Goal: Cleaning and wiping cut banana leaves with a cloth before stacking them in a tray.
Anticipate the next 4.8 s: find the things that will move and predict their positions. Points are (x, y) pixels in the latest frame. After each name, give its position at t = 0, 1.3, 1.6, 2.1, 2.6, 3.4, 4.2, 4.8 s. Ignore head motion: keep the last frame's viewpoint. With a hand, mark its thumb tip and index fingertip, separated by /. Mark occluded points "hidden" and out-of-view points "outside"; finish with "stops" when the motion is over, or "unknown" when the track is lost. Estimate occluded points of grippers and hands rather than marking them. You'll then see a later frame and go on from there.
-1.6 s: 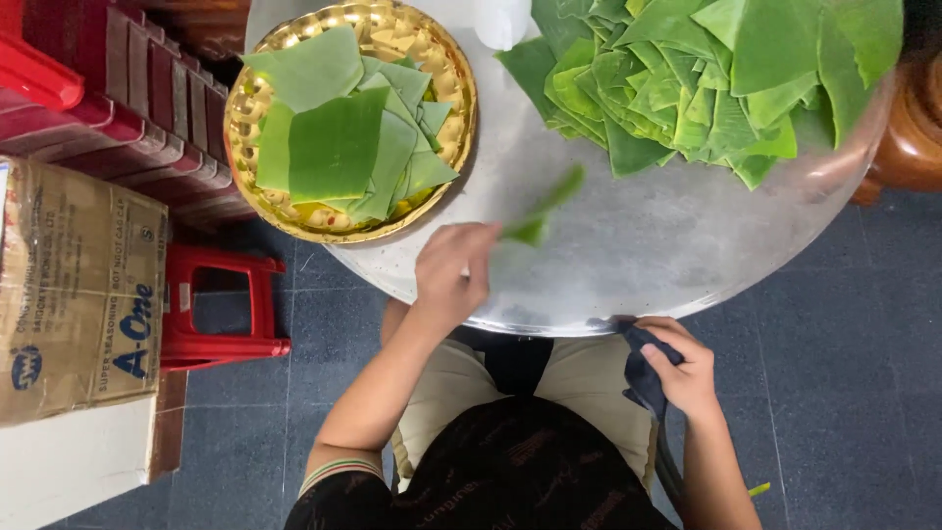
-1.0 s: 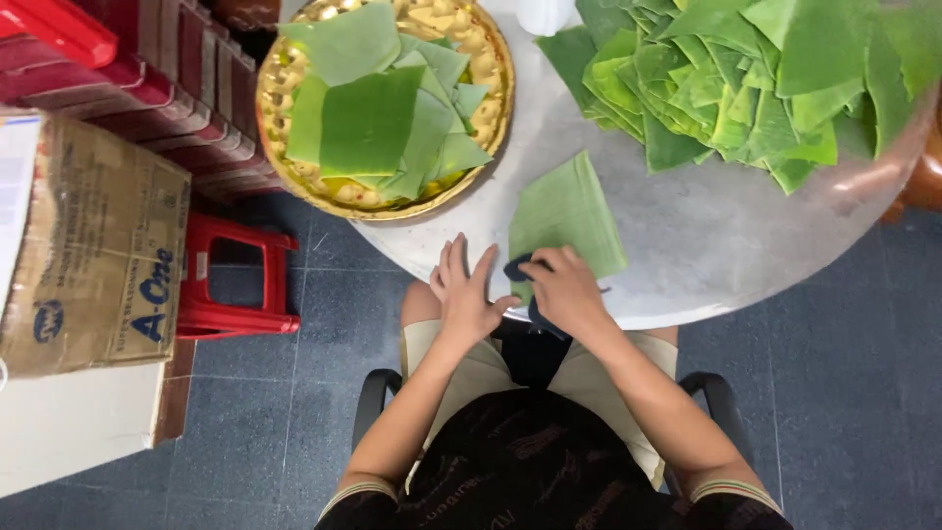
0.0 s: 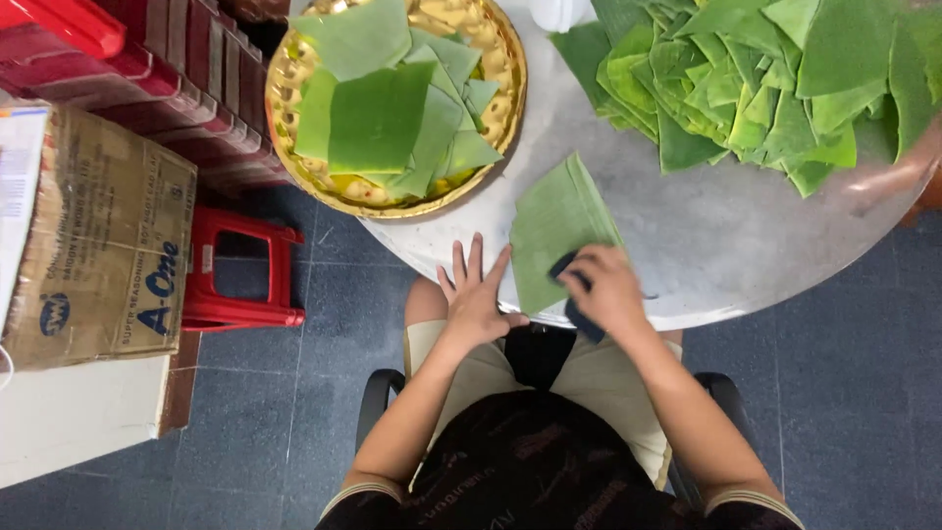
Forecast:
dark wiping cloth: (575, 291) (551, 261) (544, 235) (516, 293) (530, 207) (561, 174) (552, 217) (528, 281)
left hand: (527, 328)/(508, 249) (530, 324)/(511, 248) (527, 324)/(510, 248) (525, 324)/(491, 241) (527, 325)/(514, 249) (527, 326)/(515, 252) (526, 324)/(503, 239) (524, 329)/(495, 241)
right hand: (565, 276)/(569, 271) (555, 253)/(563, 250) (537, 253)/(534, 233) (517, 307)/(507, 302) (533, 221)/(524, 214) (566, 192)/(553, 179) (558, 237)/(544, 227) (539, 302)/(520, 291)

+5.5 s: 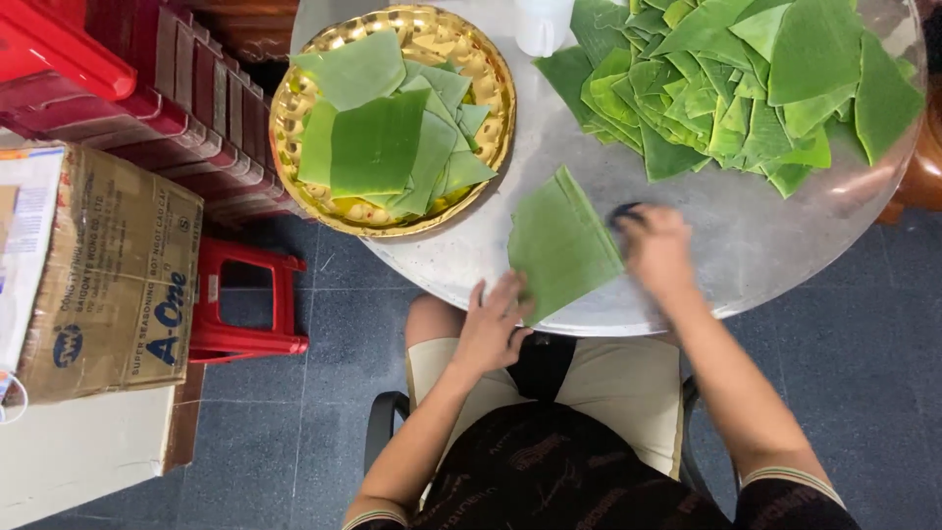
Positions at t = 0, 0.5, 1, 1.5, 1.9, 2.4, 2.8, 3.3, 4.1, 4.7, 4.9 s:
dark wiping cloth: (629, 221) (697, 266) (694, 261) (698, 262) (696, 259) (699, 258) (700, 259) (674, 258) (592, 196) (586, 222) (570, 240)
large ribbed banana leaf piece: (562, 246) (548, 194) (348, 83) stops
tapered dark banana leaf piece: (667, 155) (667, 155) (667, 155) (667, 155) (672, 158) (675, 154) (669, 149) (585, 268) (582, 279) (578, 284) (573, 281)
left hand: (531, 331)/(535, 304) (476, 209)/(482, 211) (291, 135)/(289, 138) (510, 109)/(508, 106) (646, 152)/(640, 157) (647, 179)/(646, 170) (635, 175)/(632, 185) (539, 331)/(532, 312) (540, 325)/(544, 265) (532, 266)/(544, 255) (532, 250)/(558, 225)
right hand: (627, 233)/(617, 222) (692, 264)/(693, 252) (688, 259)/(689, 249) (691, 261)/(690, 249) (690, 259)/(690, 246) (693, 259)/(693, 245) (694, 258)/(694, 246) (670, 265)/(673, 252) (587, 208)/(580, 195) (589, 239)/(577, 227) (574, 253)/(561, 241)

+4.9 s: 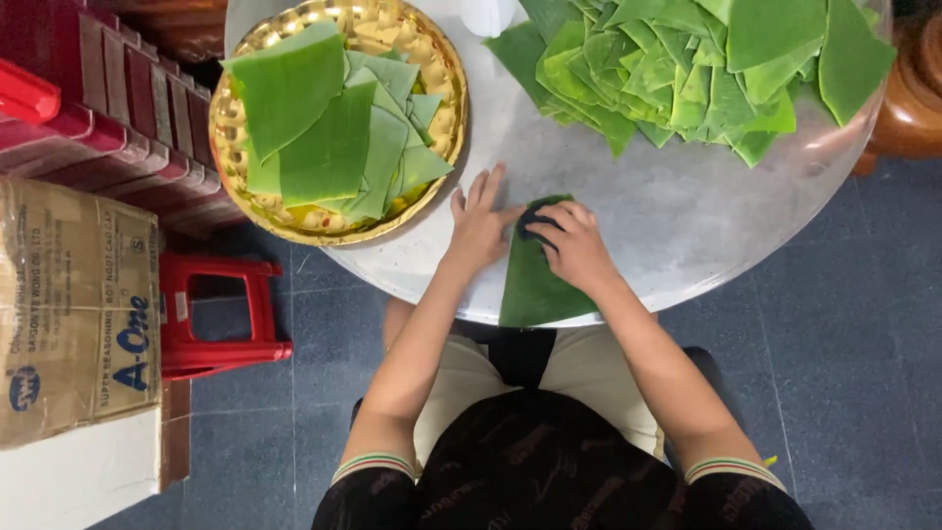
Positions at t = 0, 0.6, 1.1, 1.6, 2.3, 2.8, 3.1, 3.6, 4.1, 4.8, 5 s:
dark wiping cloth: (537, 225) (518, 264) (524, 245) (523, 243) (522, 230) (533, 241) (535, 274) (544, 237) (671, 296) (502, 256) (501, 233)
tapered dark banana leaf piece: (543, 268) (542, 288) (544, 292) (538, 290) (546, 281) (551, 260) (553, 256) (543, 265) (596, 215) (537, 226) (536, 227)
small torn leaf strip: hidden hidden hidden (466, 206) (499, 82) stops
left hand: (500, 239)/(524, 211) (509, 236)/(529, 217) (291, 282)/(292, 276) (484, 209)/(481, 210) (495, 227)/(502, 214) (511, 230)/(519, 216) (510, 231)/(519, 218) (515, 226)/(514, 222) (538, 195)/(545, 205) (505, 294)/(506, 281) (507, 293)/(509, 280)
right hand: (543, 239)/(529, 228) (523, 274)/(508, 274) (528, 255)/(516, 256) (529, 253)/(514, 249) (528, 241)/(517, 237) (536, 260)/(524, 252) (548, 294)/(531, 285) (554, 253)/(541, 245) (679, 292)/(670, 277) (505, 270)/(497, 267) (509, 248)/(496, 241)

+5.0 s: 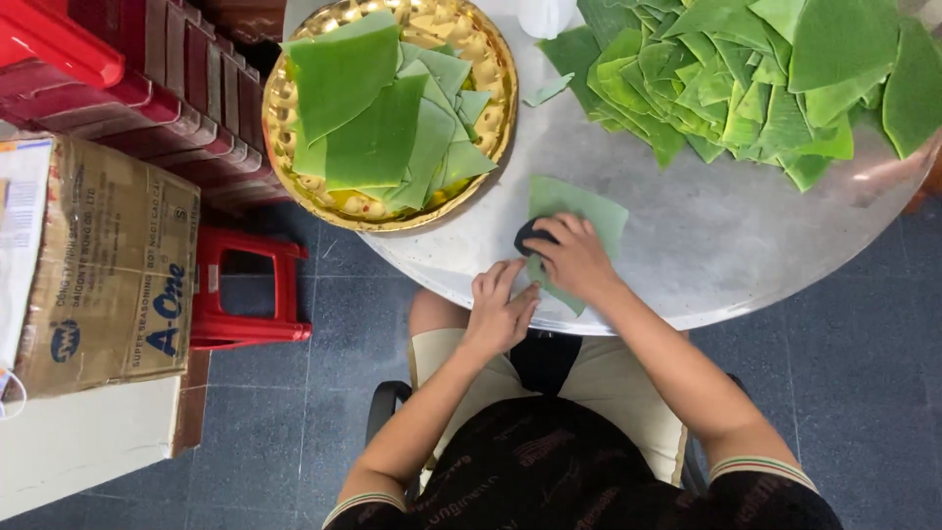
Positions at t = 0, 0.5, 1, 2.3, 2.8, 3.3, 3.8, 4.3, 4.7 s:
dark wiping cloth: (536, 238) (554, 161) (548, 203) (547, 189) (553, 213) (608, 231) (624, 263) (601, 275) (536, 242)
left hand: (537, 299)/(540, 286) (540, 294)/(539, 284) (520, 226)/(533, 175) (532, 267)/(532, 164) (534, 266)/(529, 167) (533, 266)/(526, 171) stops
right hand: (542, 254)/(530, 246) (554, 170)/(542, 154) (555, 221)/(541, 205) (550, 202)/(538, 187) (558, 223)/(547, 218) (604, 232)/(601, 235) (631, 261)/(634, 272) (590, 274)/(589, 281) (534, 244)/(531, 250)

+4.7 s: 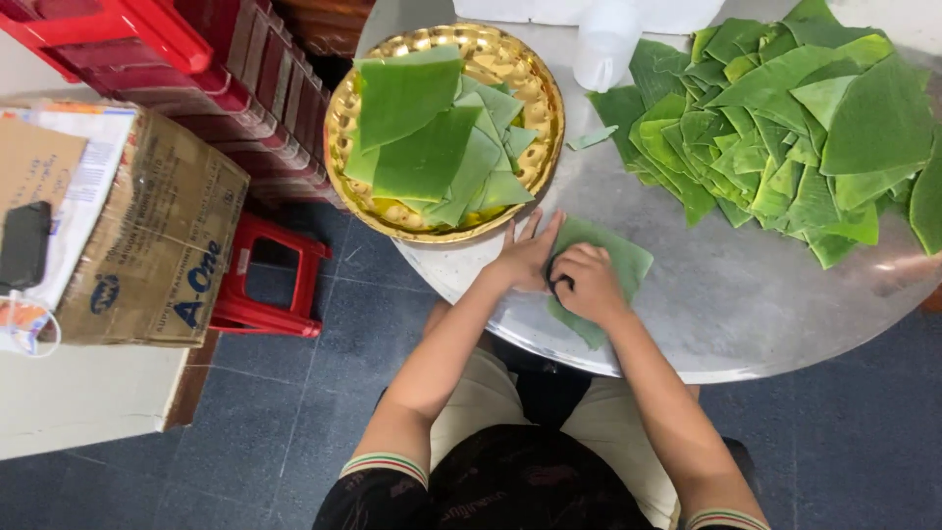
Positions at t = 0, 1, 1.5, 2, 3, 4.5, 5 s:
dark wiping cloth: (562, 275) (577, 331) (680, 358) (676, 346) (677, 341) (573, 238) (589, 236)
tapered dark banana leaf piece: (601, 277) (593, 277) (585, 280) (475, 144) (425, 145) stops
pointed banana leaf piece: (695, 202) (695, 202) (695, 202) (695, 202) (695, 188) (561, 295) (565, 291)
left hand: (550, 298)/(558, 212) (540, 295)/(573, 214) (574, 243)/(579, 225) (414, 150)/(427, 141) (685, 233)/(679, 224) (545, 319)/(544, 235) (544, 315)/(544, 222)
right hand: (560, 277)/(556, 282) (565, 334)/(576, 353) (685, 349)/(673, 352) (684, 340)/(669, 348) (682, 338)/(669, 349) (574, 240)/(572, 229) (588, 236)/(587, 229)

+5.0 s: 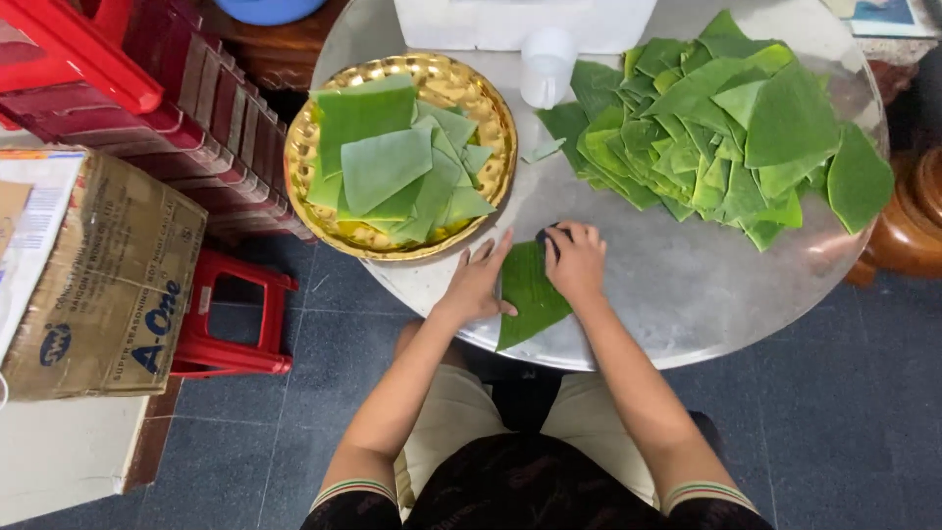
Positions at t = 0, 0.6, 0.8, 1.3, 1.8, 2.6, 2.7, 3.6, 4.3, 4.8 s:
dark wiping cloth: (551, 240) (533, 279) (547, 258) (558, 260) (558, 265) (592, 253) (582, 266) (593, 259) (641, 329) (671, 329)
pointed banana leaf piece: (533, 293) (546, 282) (547, 277) (537, 284) (534, 285) (538, 286) (536, 282) (541, 287) (545, 285) (592, 259)
left hand: (516, 318)/(507, 230) (486, 283)/(493, 218) (486, 282)/(494, 216) (518, 287)/(510, 229) (521, 289)/(504, 224) (527, 290)/(528, 242) (536, 301)/(533, 261) (535, 306)/(534, 261) (532, 258)/(524, 233) (553, 289)/(554, 289)
right hand: (549, 240)/(548, 234) (522, 286)/(517, 285) (538, 267)/(540, 270) (547, 258)/(550, 252) (532, 262)/(526, 261) (566, 240)/(566, 243) (550, 256)/(551, 257) (556, 238)/(562, 241) (630, 302)/(638, 300) (679, 303)/(685, 299)

